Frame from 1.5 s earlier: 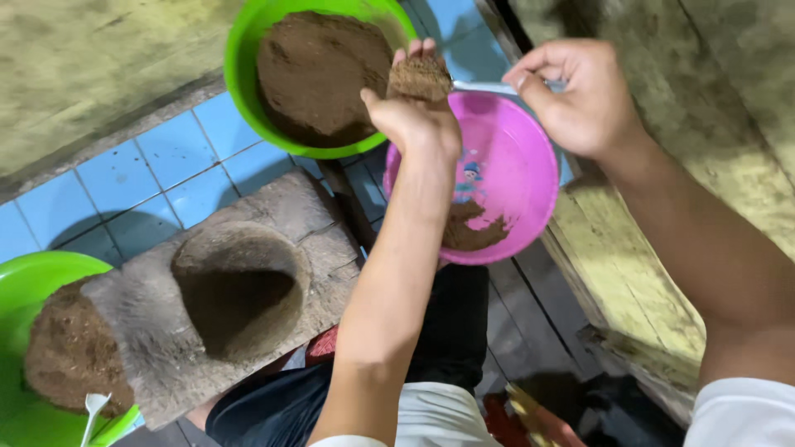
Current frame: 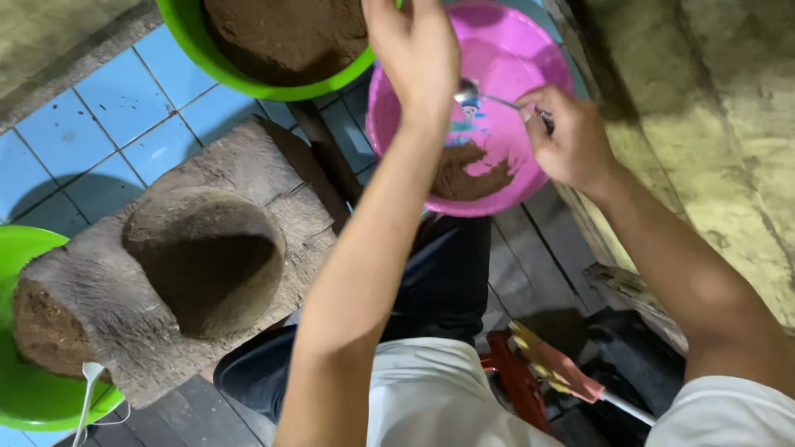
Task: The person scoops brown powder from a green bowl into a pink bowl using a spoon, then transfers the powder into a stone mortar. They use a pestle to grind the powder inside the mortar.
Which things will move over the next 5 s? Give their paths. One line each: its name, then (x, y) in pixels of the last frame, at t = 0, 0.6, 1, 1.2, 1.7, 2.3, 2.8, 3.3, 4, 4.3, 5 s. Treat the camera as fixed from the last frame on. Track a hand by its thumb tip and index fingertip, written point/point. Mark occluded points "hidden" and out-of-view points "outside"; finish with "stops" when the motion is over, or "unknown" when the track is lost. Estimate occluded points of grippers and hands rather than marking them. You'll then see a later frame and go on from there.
metal spoon: (497, 101) (528, 145) (491, 164) (473, 176) (471, 176) (496, 135) (413, 24) outside (446, 170) (481, 157) (489, 137)
left hand: outside (436, 172)/(428, 154) (417, 191)/(378, 170) (414, 189)/(375, 168) (413, 190)/(380, 168) (374, 136)/(398, 103) (320, 89)/(325, 46) (347, 100)/(338, 79) (399, 169)/(361, 153) stops
right hand: (528, 109)/(522, 108) (552, 171)/(546, 159) (517, 189)/(507, 183) (498, 197)/(490, 191) (501, 183)/(488, 179) (536, 137)/(525, 132) (458, 22)/(441, 26) (437, 13)/(420, 7) (483, 192)/(463, 181) (525, 176)/(510, 172) (522, 163)/(507, 157)

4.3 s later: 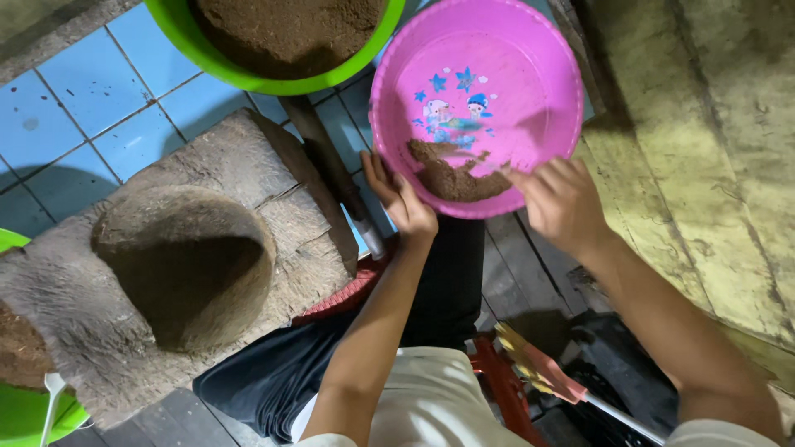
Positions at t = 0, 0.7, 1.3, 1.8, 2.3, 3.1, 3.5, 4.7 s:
metal spoon: (481, 161) (488, 141) (474, 142) (518, 146) (541, 154) (555, 160) (554, 148) (485, 157)
right hand: (525, 183)/(510, 178) (521, 168)/(506, 162) (524, 157)/(510, 154) (555, 173)/(542, 160) (569, 183)/(560, 173) (596, 168)/(584, 153) (580, 139)/(584, 143) (523, 163)/(511, 161)

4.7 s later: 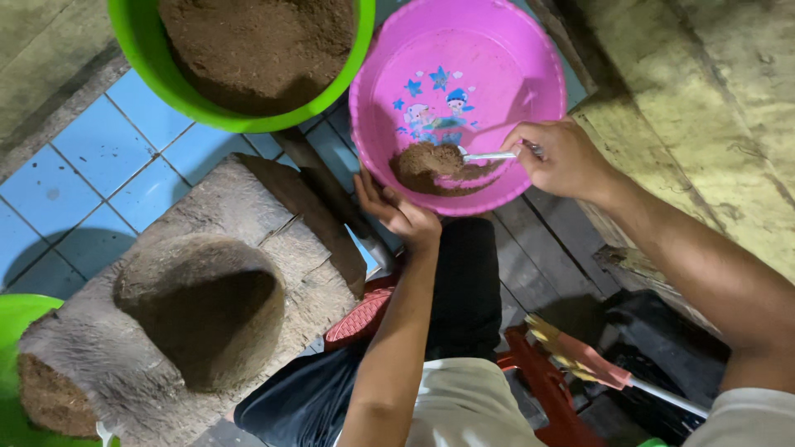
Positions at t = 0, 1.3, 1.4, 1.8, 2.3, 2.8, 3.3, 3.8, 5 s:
metal spoon: (478, 156) hidden hidden (443, 81) (429, 147) (462, 122) (457, 183) (471, 155) (411, 64)
pink plastic bowl with cartoon print: (457, 106) (441, 103) (444, 103) (453, 104) (455, 108) (455, 106) (457, 106) (456, 106) (448, 104)
right hand: (517, 156)/(505, 156) outside outside (491, 87)/(476, 84) (474, 154)/(453, 152) (503, 145)/(490, 133) (489, 193)/(484, 191) (505, 161)/(494, 154) (463, 53)/(450, 61)

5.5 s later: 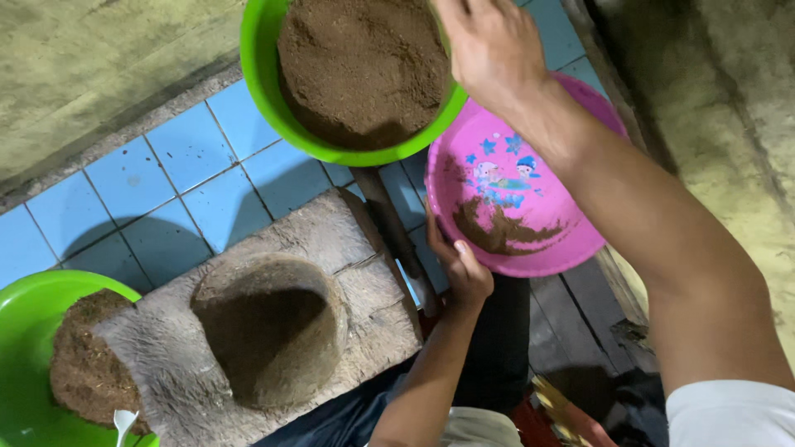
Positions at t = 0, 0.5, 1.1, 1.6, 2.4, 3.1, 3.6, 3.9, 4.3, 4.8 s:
metal spoon: (515, 138) (527, 140) (515, 224) (506, 176) (509, 205) (540, 205) (534, 214) (549, 187) (565, 207) (576, 216)
right hand: (469, 26)/outside (581, 159)/(565, 152) (565, 237)/(541, 223) (535, 192)/(520, 181) (557, 209)/(539, 201) (584, 218)/(568, 214) (575, 225)/(559, 222) (592, 207)/(578, 197) (609, 230)/(595, 219) (618, 238)/(605, 228)

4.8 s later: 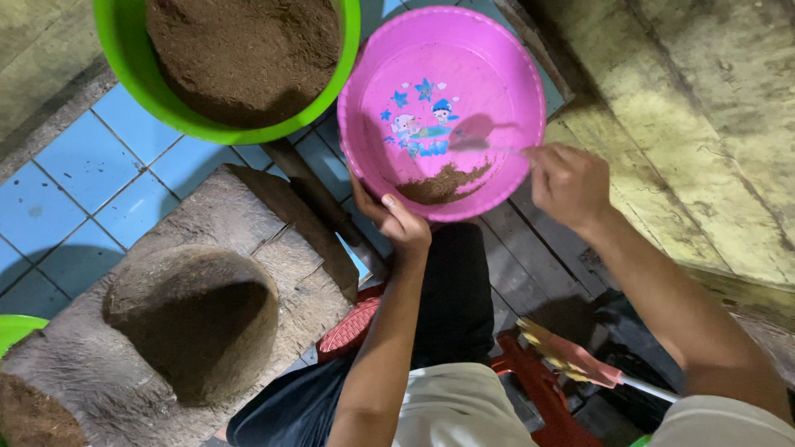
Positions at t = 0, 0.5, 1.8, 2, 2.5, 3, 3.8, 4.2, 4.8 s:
metal spoon: (497, 149) (509, 156) (515, 153) (526, 125) (519, 107) (489, 171) (493, 166) (509, 154) (502, 156)
right hand: (539, 161)/(525, 155) (554, 162)/(552, 166) (556, 140)/(568, 138) (565, 111)/(575, 117) (529, 107)/(541, 94) (522, 168)/(519, 156) (527, 148)/(545, 157) (547, 150)/(562, 149) (542, 152)/(557, 152)

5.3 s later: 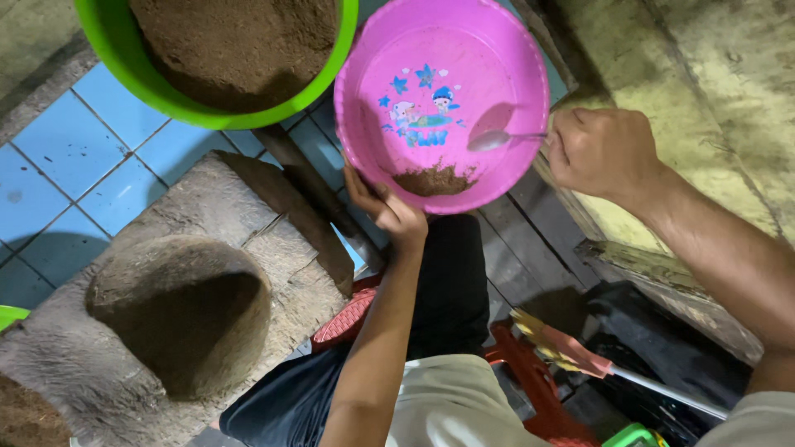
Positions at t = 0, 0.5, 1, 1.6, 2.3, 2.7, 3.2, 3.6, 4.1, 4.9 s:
metal spoon: (513, 137) (488, 146) (509, 140) (525, 147) (471, 171) (491, 141) (508, 155) (463, 189) (427, 168) (439, 137)
right hand: (560, 131)/(568, 139) (532, 166)/(528, 157) (549, 160)/(549, 157) (573, 160)/(569, 160) (520, 170)/(517, 170) (538, 155)/(529, 150) (550, 175)/(548, 175) (494, 212)/(492, 206) (461, 173)/(450, 169) (477, 140)/(462, 131)

